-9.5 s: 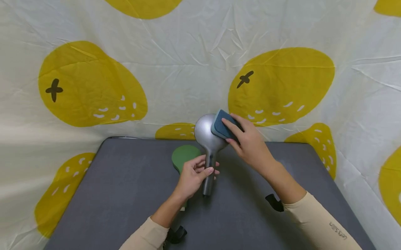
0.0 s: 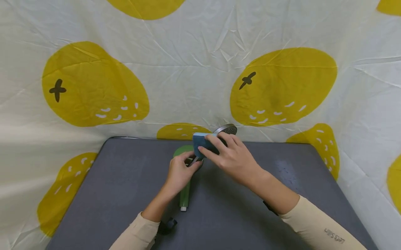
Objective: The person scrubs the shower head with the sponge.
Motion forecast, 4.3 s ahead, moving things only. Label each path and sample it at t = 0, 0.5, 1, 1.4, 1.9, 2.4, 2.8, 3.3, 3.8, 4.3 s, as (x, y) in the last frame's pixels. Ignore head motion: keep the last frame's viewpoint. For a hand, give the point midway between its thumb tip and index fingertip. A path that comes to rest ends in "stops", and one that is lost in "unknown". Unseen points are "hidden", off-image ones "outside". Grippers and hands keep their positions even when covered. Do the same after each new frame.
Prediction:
silver shower head: (211, 144) (212, 143) (209, 143) (203, 144) (205, 150) (202, 146) (204, 139) (207, 128) (205, 125) (205, 125)
blue sponge: (207, 145) (212, 138) (215, 146) (236, 140) (242, 143) (243, 144) (236, 141) (227, 134) (219, 156) (218, 157)
left hand: (205, 158) (206, 157) (205, 155) (204, 155) (208, 156) (200, 143) (203, 138) (205, 128) (203, 122) (204, 122)
right hand: (211, 152) (215, 146) (215, 155) (238, 147) (246, 148) (246, 151) (239, 149) (229, 142) (222, 165) (220, 164)

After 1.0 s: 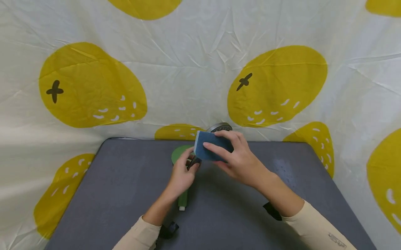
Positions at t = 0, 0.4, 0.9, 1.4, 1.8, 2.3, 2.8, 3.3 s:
silver shower head: (207, 144) (201, 144) (202, 151) (199, 147) (202, 140) (204, 129) (202, 126) (203, 126)
blue sponge: (212, 147) (233, 140) (239, 143) (240, 145) (233, 142) (224, 134) (216, 157) (215, 158)
left hand: (203, 155) (201, 155) (206, 157) (197, 143) (200, 138) (203, 128) (201, 122) (201, 123)
right hand: (213, 156) (235, 147) (242, 149) (243, 151) (236, 149) (226, 142) (220, 165) (218, 164)

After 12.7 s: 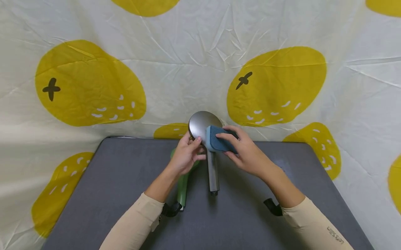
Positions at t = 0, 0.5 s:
blue sponge: (221, 139) (208, 187)
right hand: (224, 146) (213, 191)

